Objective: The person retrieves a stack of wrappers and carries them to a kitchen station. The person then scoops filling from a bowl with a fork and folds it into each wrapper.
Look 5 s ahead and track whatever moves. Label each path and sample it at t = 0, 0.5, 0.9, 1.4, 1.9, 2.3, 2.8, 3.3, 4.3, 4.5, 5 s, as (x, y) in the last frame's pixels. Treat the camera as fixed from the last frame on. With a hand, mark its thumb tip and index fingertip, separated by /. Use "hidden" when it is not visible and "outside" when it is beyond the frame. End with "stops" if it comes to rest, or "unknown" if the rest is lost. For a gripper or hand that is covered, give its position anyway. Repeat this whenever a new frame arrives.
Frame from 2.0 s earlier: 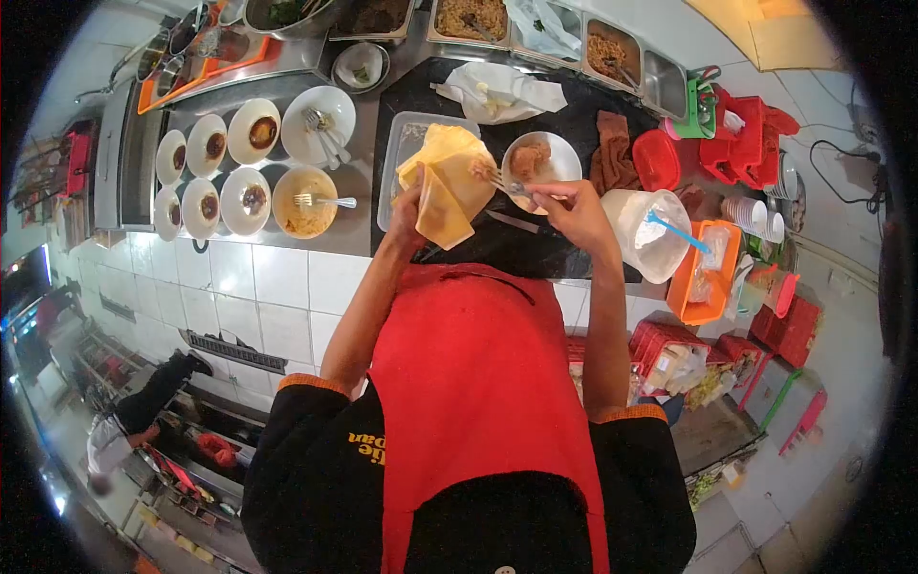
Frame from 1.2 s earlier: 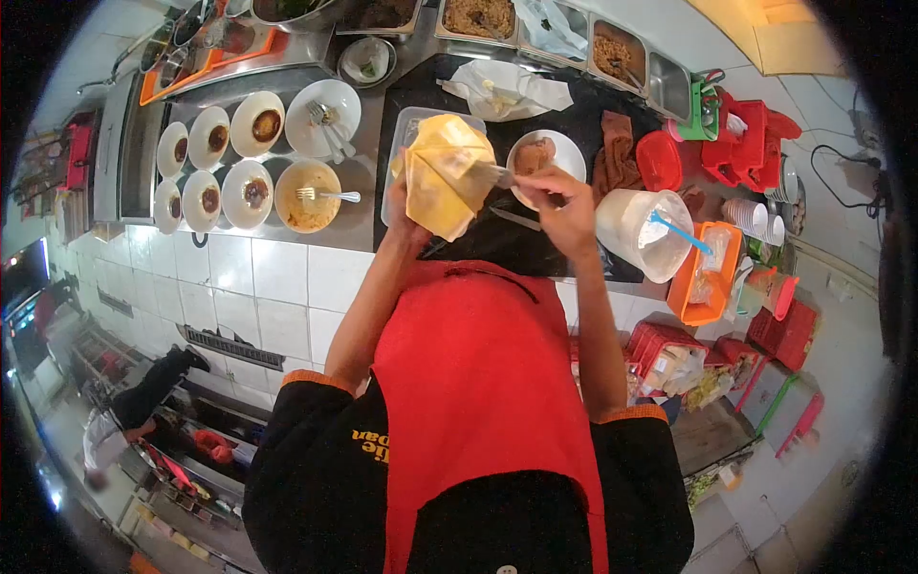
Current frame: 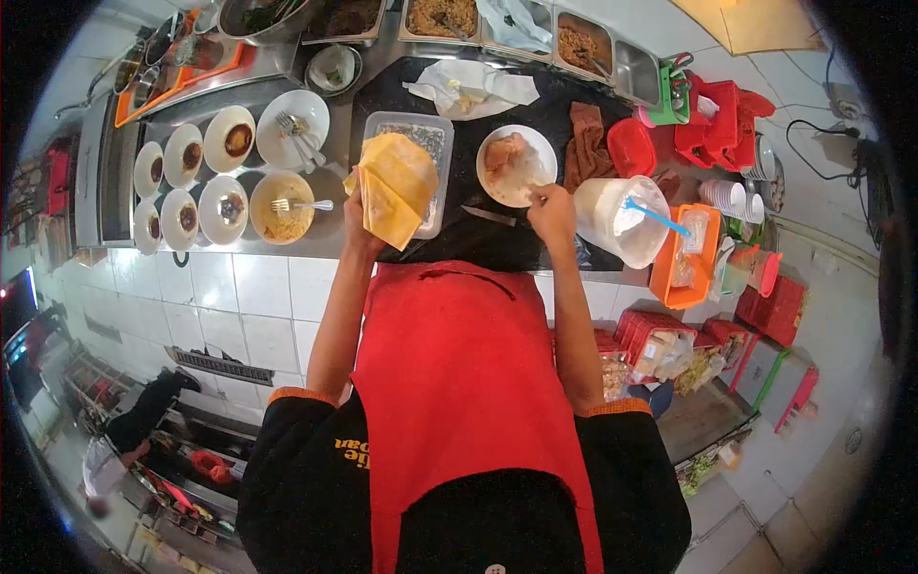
stack of yellow wonton wrappers: (396, 187) (402, 188) (423, 186) (419, 184) (426, 183) (416, 174) (433, 188) (418, 181) (408, 177) (409, 183) (422, 186)
metal fork: (532, 194) (524, 196) (519, 194) (489, 192) (489, 182) (504, 172) (509, 161) (505, 188) (534, 186) (522, 190) (533, 195)
left hand: (354, 171)/(389, 160) (361, 174)/(397, 165) (391, 170)/(423, 169) (392, 171)/(419, 168) (385, 165)/(424, 159) (375, 157)/(415, 148) (390, 164)/(434, 159) (378, 163)/(421, 154) (362, 164)/(400, 153) (364, 170)/(399, 163) (382, 168)/(418, 164)
right hand: (534, 195)/(532, 189) (532, 199)/(527, 191) (534, 207)/(523, 197) (512, 198)/(499, 187) (498, 188)/(484, 177) (515, 186)/(505, 172) (526, 181)/(520, 174) (524, 196)/(514, 193) (548, 195)/(541, 186) (532, 200)/(523, 188) (542, 203)/(531, 191)

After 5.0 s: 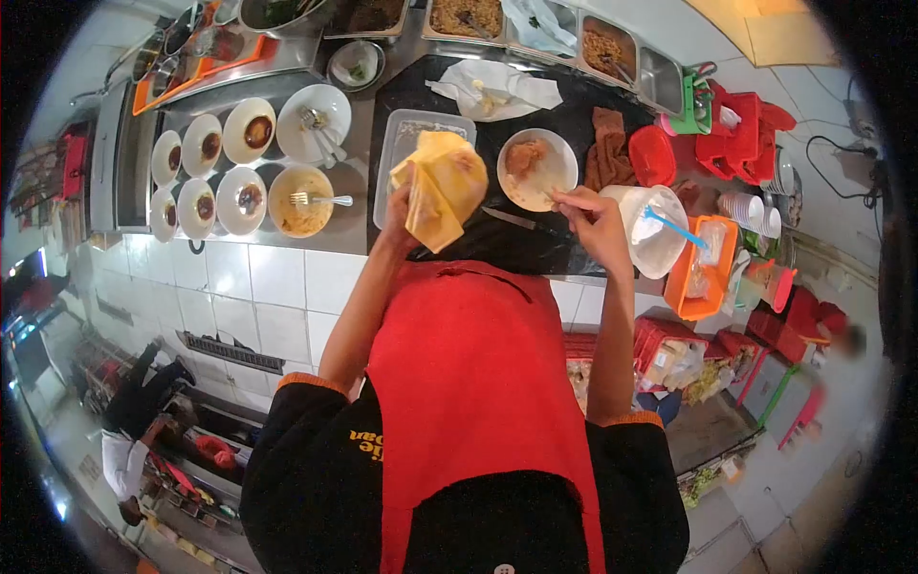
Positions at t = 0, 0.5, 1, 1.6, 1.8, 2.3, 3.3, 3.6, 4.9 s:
stack of yellow wonton wrappers: (443, 187) (450, 177) (458, 181) (466, 189) (452, 187) (413, 184) (431, 188) (433, 188) (457, 178)
metal fork: (554, 201) (545, 174) (517, 197) (492, 191) (458, 230) (545, 198) (541, 201) (542, 199) (518, 179)
left hand: (403, 167)/(440, 164) (410, 162)/(447, 160) (410, 159)/(453, 153) (444, 169)/(473, 167) (412, 164)/(449, 159) (368, 168)/(402, 156) (394, 170)/(427, 162) (399, 170)/(432, 165) (414, 161)/(453, 154)
right hand: (563, 209)/(552, 197) (559, 190)/(547, 178) (531, 203)/(517, 190) (491, 211)/(506, 201) (473, 244)/(468, 221) (552, 199)/(550, 195) (555, 206)/(546, 199) (559, 204)/(552, 196) (546, 192)/(523, 178)

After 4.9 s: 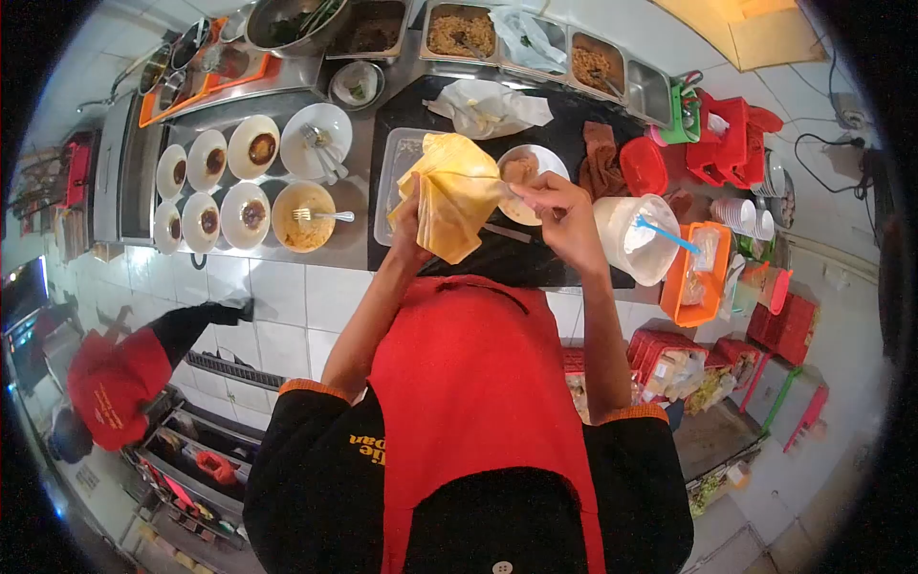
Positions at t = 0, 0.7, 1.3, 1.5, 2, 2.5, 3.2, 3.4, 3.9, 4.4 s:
stack of yellow wonton wrappers: (453, 192) (462, 193) (409, 194) (414, 198) (418, 196) (421, 196) (445, 199) (455, 197) (452, 185) (456, 192)
metal fork: (511, 191) (497, 199) (544, 199) (536, 206) (536, 215) (535, 216) (530, 202) (510, 184) (519, 191) (520, 190)
left hand: (413, 176)/(449, 169) (437, 174)/(471, 177) (366, 181)/(403, 168) (370, 185)/(406, 173) (377, 181)/(412, 170) (383, 182)/(417, 176) (408, 179)/(442, 176) (422, 174)/(463, 175) (432, 181)/(443, 167) (420, 180)/(449, 171)
right hand: (538, 202)/(516, 190) (497, 206)/(509, 190) (548, 206)/(546, 198) (542, 209)/(541, 204) (548, 221)/(541, 215) (554, 222)/(549, 218) (550, 219)/(538, 206) (530, 197)/(518, 184) (544, 201)/(528, 189) (546, 203)/(526, 191)

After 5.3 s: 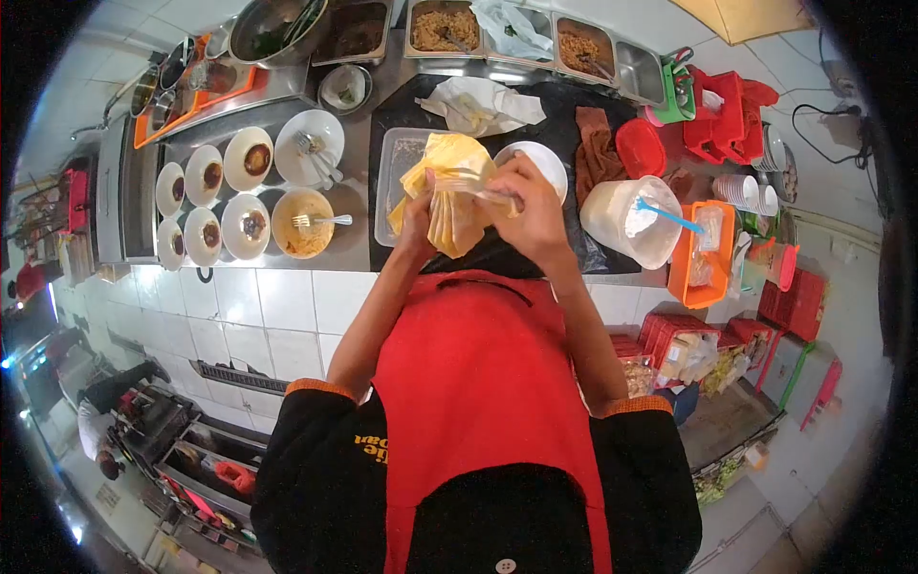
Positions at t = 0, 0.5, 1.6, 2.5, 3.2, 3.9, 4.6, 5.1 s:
stack of yellow wonton wrappers: (450, 189) (398, 191) (415, 194) (438, 193) (444, 183) (406, 177) (407, 198) (444, 205)
metal fork: (480, 191) (544, 201) (531, 207) (547, 192) (517, 181) (553, 212) (517, 244) (535, 219)
left hand: (423, 171)/(454, 168) (355, 181)/(389, 167) (372, 185)/(406, 174) (401, 175)/(436, 174) (397, 164)/(441, 153) (362, 166)/(395, 154) (364, 188)/(394, 178) (408, 187)/(441, 186)
right hand: (485, 199)/(491, 188) (549, 206)/(543, 200) (537, 211)/(531, 204) (563, 201)/(550, 192) (539, 194)/(528, 183) (574, 220)/(569, 213) (522, 248)/(517, 247) (549, 227)/(537, 220)

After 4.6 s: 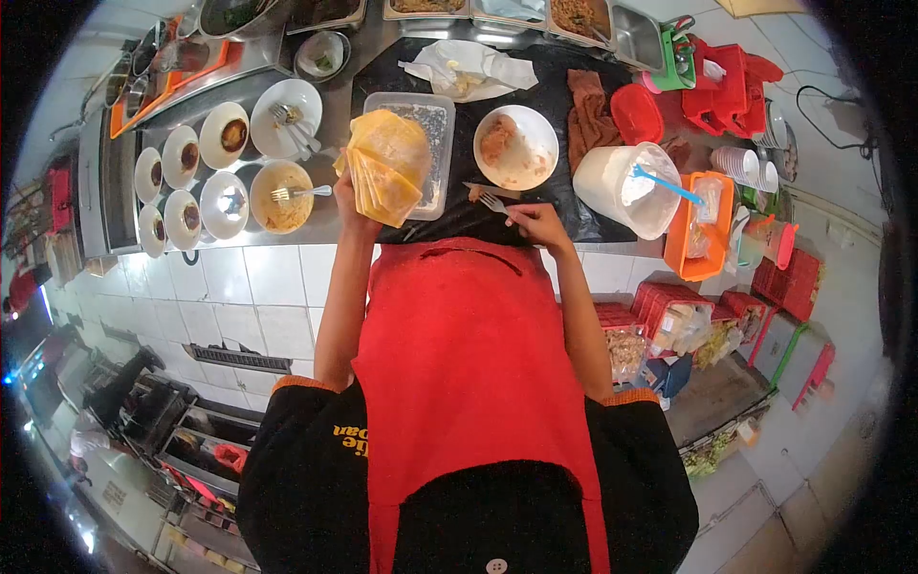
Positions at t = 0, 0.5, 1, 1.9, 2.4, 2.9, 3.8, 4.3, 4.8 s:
stack of yellow wonton wrappers: (387, 165) (427, 171) (464, 159) (489, 146) (461, 131) (470, 142) (478, 142) (480, 127) (481, 114)
metal fork: (506, 211) (525, 184) (552, 168) (548, 121) (543, 143) (528, 126) (529, 132) (529, 138) (550, 138)
left hand: (341, 157)/(373, 144) (388, 153)/(423, 151) (428, 126)/(472, 128) (451, 114)/(495, 122) (422, 106)/(464, 105) (425, 112)/(473, 108) (440, 112)/(488, 119) unknown
right hand: (512, 214)/(507, 214) (541, 193)/(527, 186) (568, 180)/(557, 168) (572, 143)/(557, 123) (569, 161)/(556, 146) (555, 149)/(537, 134) (529, 139)/(526, 126) (538, 159)/(534, 143) (573, 160)/(569, 146)

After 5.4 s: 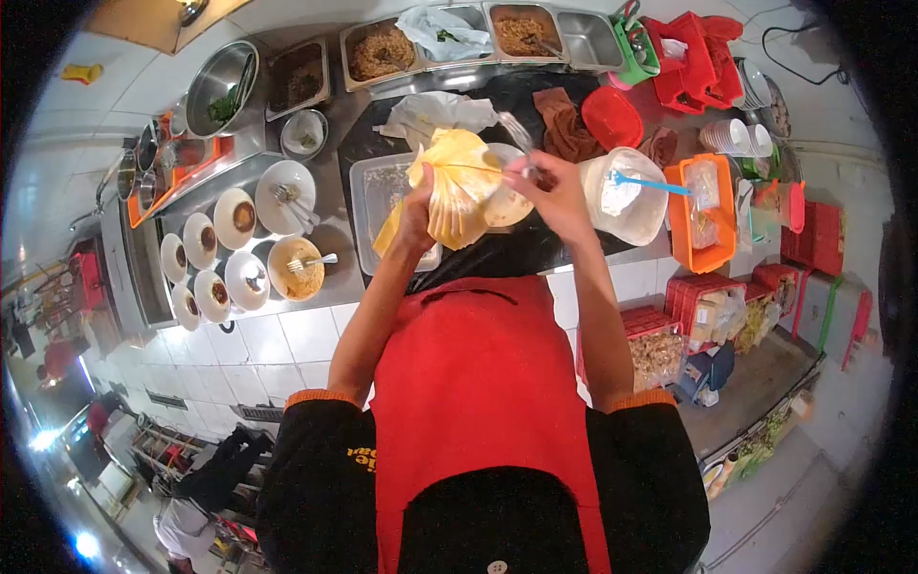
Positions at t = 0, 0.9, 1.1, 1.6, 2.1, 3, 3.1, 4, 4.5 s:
stack of yellow wonton wrappers: (458, 185) (407, 196) (372, 207) (375, 227) (380, 227) (384, 226) (386, 226) (405, 219) (403, 206)
metal fork: (525, 145) (478, 214) (519, 202) (504, 201) (510, 202) (507, 204) (509, 201) (497, 207) (478, 186)
left hand: (420, 164)/(459, 159) (361, 189)/(397, 176) (325, 206)/(355, 191) (331, 226)/(357, 209) (334, 224)/(361, 207) (343, 221)/(369, 204) (348, 220)/(374, 204) (369, 212)/(394, 195) (356, 200)/(393, 181)
right hand: (511, 180)/(513, 174) (491, 227)/(478, 210) (523, 210)/(515, 199) (513, 205)/(507, 200) (519, 209)/(512, 205) (527, 212)/(517, 207) (529, 210)/(517, 204) (519, 218)/(507, 211) (503, 199)/(488, 189)

